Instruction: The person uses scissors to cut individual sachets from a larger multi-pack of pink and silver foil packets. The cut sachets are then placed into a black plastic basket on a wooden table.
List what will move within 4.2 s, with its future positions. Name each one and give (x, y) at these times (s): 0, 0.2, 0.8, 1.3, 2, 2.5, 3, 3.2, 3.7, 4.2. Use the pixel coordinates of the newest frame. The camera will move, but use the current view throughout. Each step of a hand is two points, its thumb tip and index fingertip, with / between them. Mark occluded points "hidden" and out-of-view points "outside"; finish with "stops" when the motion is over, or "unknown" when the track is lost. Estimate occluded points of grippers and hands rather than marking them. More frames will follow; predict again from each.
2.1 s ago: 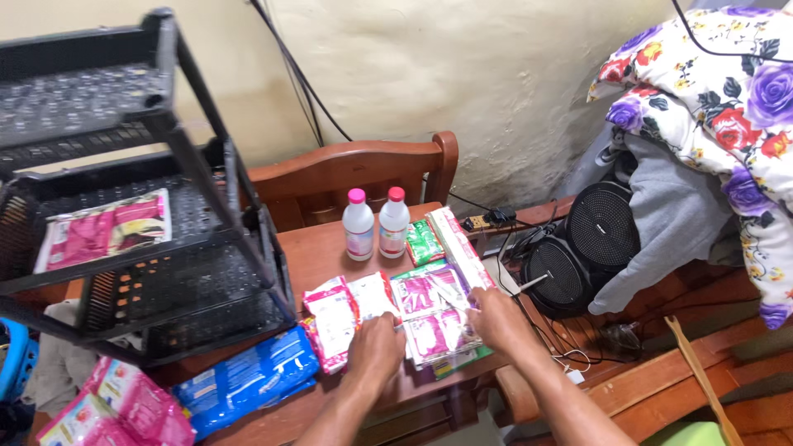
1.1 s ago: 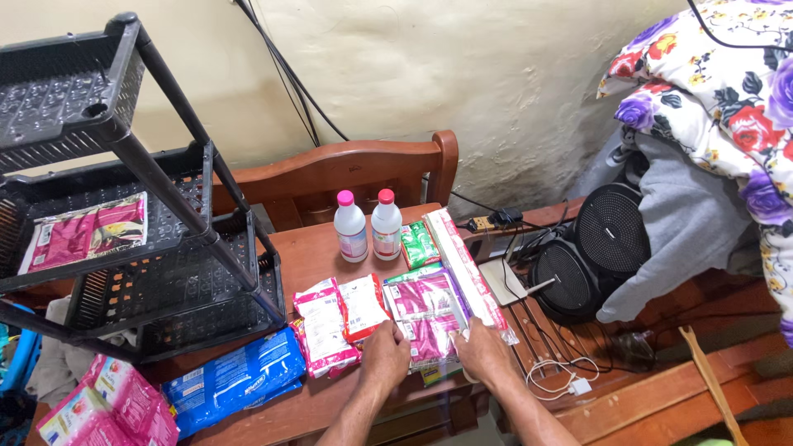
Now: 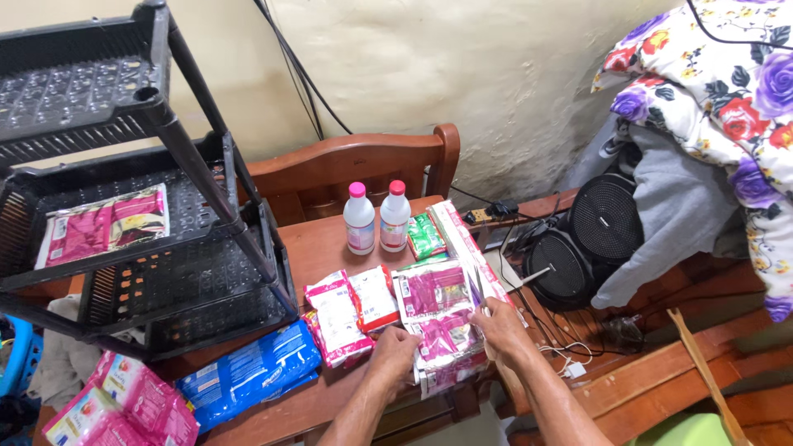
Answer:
pink and silver foil sachet strip: (440, 322) (437, 316) (449, 300) (434, 292) (398, 311) (399, 315) (402, 326) (406, 326) (408, 319) (401, 320)
white-handled scissors: (482, 306) (481, 302) (496, 306) (479, 301) (448, 330) (445, 329) (440, 342) (446, 341) (445, 343) (457, 333)
left hand: (418, 338)/(413, 342) (416, 330)/(414, 329) (420, 289)/(419, 288) (398, 261)/(399, 263) (359, 294)/(356, 296) (373, 303)/(364, 308) (396, 321)/(392, 324) (394, 320)/(396, 318) (390, 303)/(404, 310) (388, 298)/(399, 297)
right hand: (470, 314)/(469, 315) (476, 313)/(473, 313) (473, 291)/(468, 289) (467, 277)/(459, 286) (432, 321)/(431, 315) (430, 329)/(425, 318) (423, 338)/(414, 327) (426, 337)/(418, 327) (422, 334)/(418, 327) (438, 327)/(431, 325)

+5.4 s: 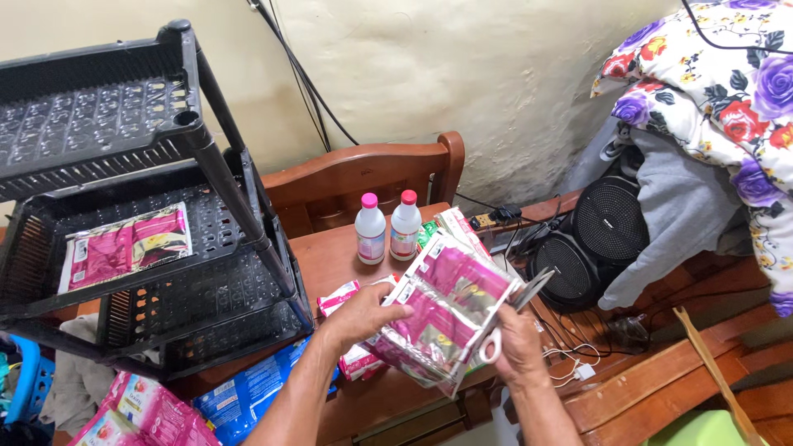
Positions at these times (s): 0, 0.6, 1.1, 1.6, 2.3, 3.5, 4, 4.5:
pink and silver foil sachet strip: (444, 310) (467, 291) (462, 298) (479, 300) (478, 303) (457, 296) (473, 281) (409, 329)
white-handled scissors: (508, 320) (547, 268) (546, 274) (575, 268) (594, 253) (601, 270) (627, 219) (520, 285)
left hand: (409, 313)/(407, 305) (421, 295)/(423, 290) (408, 289)/(408, 276) (418, 302)/(423, 289) (392, 313)/(391, 303) (361, 310)/(353, 306) (341, 324)/(337, 323) (303, 351)/(302, 352)
right hand: (486, 297)/(481, 288) (523, 279)/(509, 271) (547, 278)/(540, 258) (571, 270)/(568, 267) (586, 250)/(583, 246) (583, 277)/(582, 277) (603, 215)/(602, 216) (504, 282)/(499, 276)

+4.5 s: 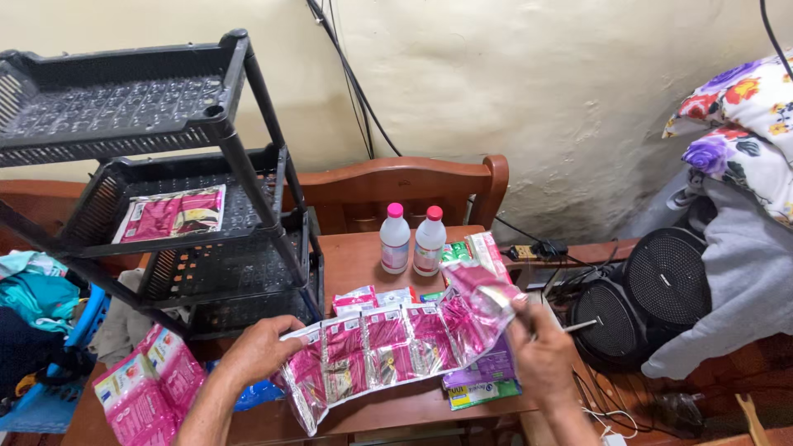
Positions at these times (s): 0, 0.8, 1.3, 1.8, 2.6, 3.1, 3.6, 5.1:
pink and silver foil sachet strip: (409, 343) (400, 344) (390, 348) (401, 344) (407, 346) (470, 338) (451, 341) (405, 333)
white-handled scissors: (533, 325) (446, 370) (458, 365) (406, 372) (416, 303) (479, 277) (459, 299) (387, 369)
left hand: (305, 340)/(305, 341) (294, 346)/(294, 339) (290, 353)/(287, 345) (307, 340)/(310, 345) (397, 300)/(403, 279) (434, 338)/(455, 356) (417, 362)/(412, 356) (318, 365)/(324, 354)
right hand: (517, 318)/(513, 310) (447, 378)/(442, 353) (459, 376)/(458, 353) (383, 379)/(392, 376) (409, 314)/(409, 312) (466, 297)/(476, 307) (453, 310)/(465, 293) (383, 353)/(384, 362)

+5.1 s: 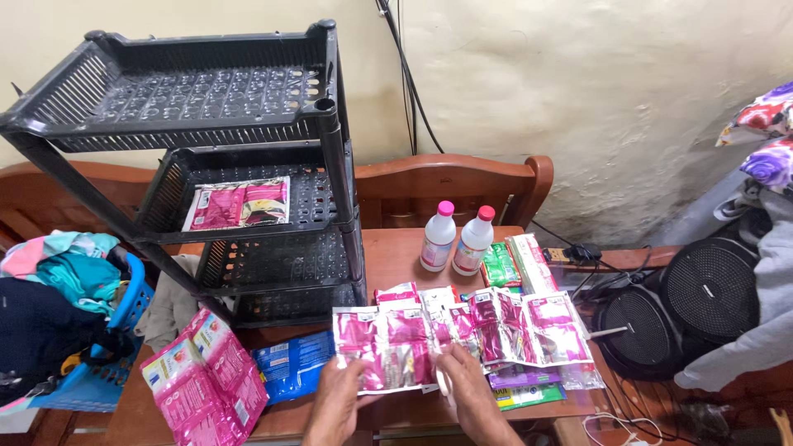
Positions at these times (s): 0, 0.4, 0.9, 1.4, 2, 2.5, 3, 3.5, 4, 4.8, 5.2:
pink and silver foil sachet strip: (456, 334) (459, 333) (463, 335) (465, 342) (473, 341) (475, 344) (462, 331) (460, 329) (457, 328) (466, 330) (456, 328)
white-handled scissors: (441, 369) (450, 375) (411, 387) (412, 395) (423, 393) (411, 393) (405, 363) (403, 364) (416, 372) (426, 348) (435, 361)
left hand: (368, 364)/(371, 352) (379, 366)/(383, 353) (392, 364)/(393, 359) (398, 367)/(392, 358) (372, 349)/(384, 340) (396, 354)/(389, 328) (380, 344)/(390, 342) (390, 354)/(396, 355) (385, 347)/(391, 342) (403, 369)/(402, 361) (389, 361)/(386, 357)
right hand: (437, 354)/(436, 363) (447, 361)/(441, 361) (408, 400)/(417, 391) (428, 426)/(429, 401) (429, 418)/(418, 394) (410, 394)/(407, 390) (404, 364)/(398, 362) (402, 356)/(393, 363) (425, 369)/(413, 358) (431, 348)/(425, 328) (436, 360)/(428, 353)

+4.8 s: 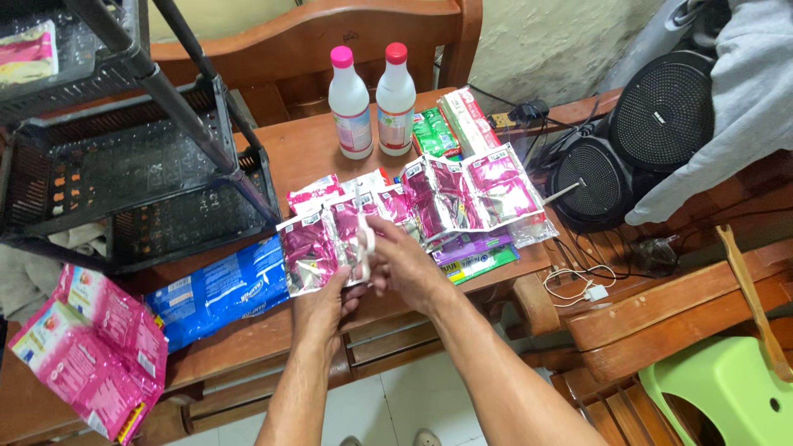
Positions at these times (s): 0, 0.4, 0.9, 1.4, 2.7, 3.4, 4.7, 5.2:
white-handled scissors: (363, 239) (373, 250) (381, 288) (393, 316) (355, 249) (367, 308) (349, 318) (349, 318)
left hand: (346, 269)/(346, 262) (327, 264)/(327, 262) (325, 262)/(324, 257) (340, 271)/(340, 271) (337, 272)/(339, 272) (337, 275)/(339, 275) (341, 279)/(343, 281) (341, 280)/(345, 284)
right hand: (365, 235)/(361, 219) (372, 247)/(366, 243) (382, 290)/(371, 296) (400, 334)/(381, 321) (351, 248)/(347, 238) (367, 326)/(361, 314) (348, 329)/(341, 323) (345, 330)/(343, 325)

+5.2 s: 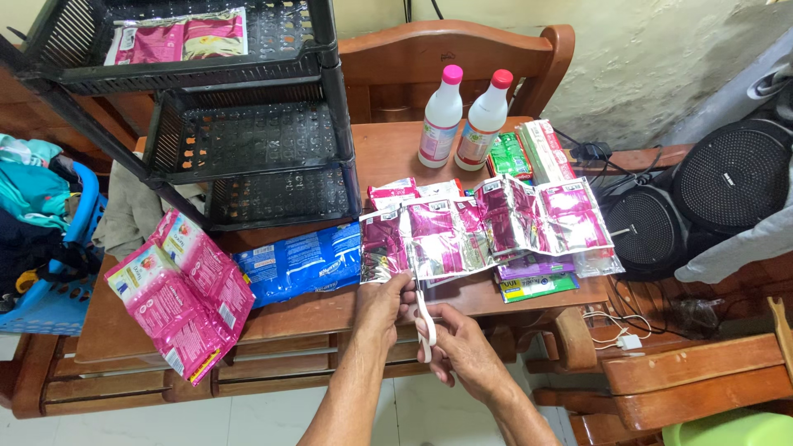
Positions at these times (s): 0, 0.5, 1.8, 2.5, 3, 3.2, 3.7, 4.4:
white-handled scissors: (423, 310) (425, 308) (422, 295) (423, 288) (421, 281) (422, 283) (418, 275) (418, 264)
right hand: (421, 320)/(412, 316) (422, 322)/(413, 318) (419, 299)/(424, 303) (418, 294)/(414, 290) (417, 284)/(416, 288) (418, 288)/(415, 289) (412, 282)/(411, 279) (410, 270)/(410, 271)

